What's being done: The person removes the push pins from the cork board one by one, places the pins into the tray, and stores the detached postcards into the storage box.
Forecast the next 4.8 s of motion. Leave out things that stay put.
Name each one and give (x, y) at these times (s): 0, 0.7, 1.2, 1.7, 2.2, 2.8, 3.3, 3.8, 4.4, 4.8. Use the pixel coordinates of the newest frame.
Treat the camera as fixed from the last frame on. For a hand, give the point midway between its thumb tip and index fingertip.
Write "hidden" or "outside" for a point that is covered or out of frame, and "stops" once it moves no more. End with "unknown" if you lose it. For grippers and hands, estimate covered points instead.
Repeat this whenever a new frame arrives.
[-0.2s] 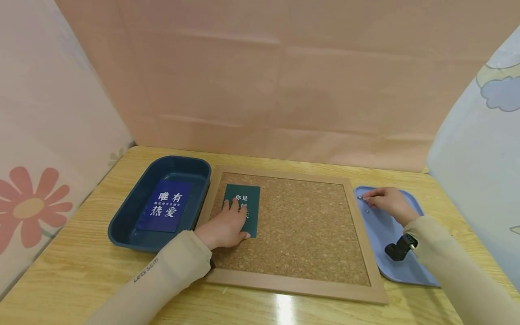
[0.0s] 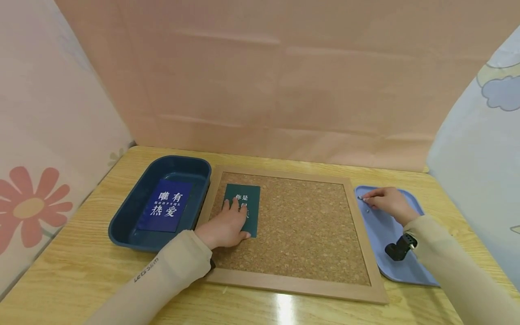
right hand: (371, 201) (373, 195) (347, 189) (324, 192) (300, 192) (279, 193) (264, 194) (257, 194) (255, 189) (256, 188)

